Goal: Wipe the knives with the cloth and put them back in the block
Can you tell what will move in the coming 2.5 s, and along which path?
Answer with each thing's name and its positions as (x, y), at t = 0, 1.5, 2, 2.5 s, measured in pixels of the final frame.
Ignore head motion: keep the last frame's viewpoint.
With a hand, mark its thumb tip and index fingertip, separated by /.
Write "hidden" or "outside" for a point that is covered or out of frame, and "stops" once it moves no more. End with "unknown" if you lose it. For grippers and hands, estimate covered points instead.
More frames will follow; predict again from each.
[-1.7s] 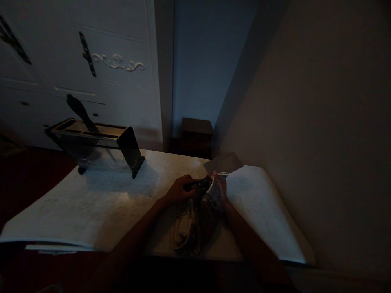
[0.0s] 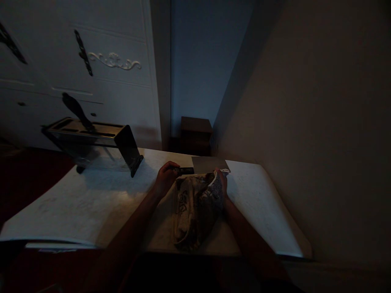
left hand: (177, 173)/(177, 167) (180, 174)/(180, 169) (180, 174)/(181, 169) (187, 178)/(185, 171)

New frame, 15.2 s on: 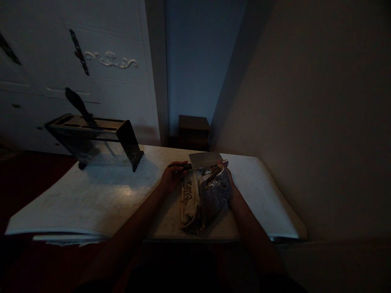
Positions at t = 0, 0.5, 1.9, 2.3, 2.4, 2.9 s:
left hand: (183, 170)/(180, 165) (182, 170)/(180, 164) (180, 170)/(177, 164) (176, 169)/(174, 163) (175, 169)/(175, 163) (172, 168)/(172, 161)

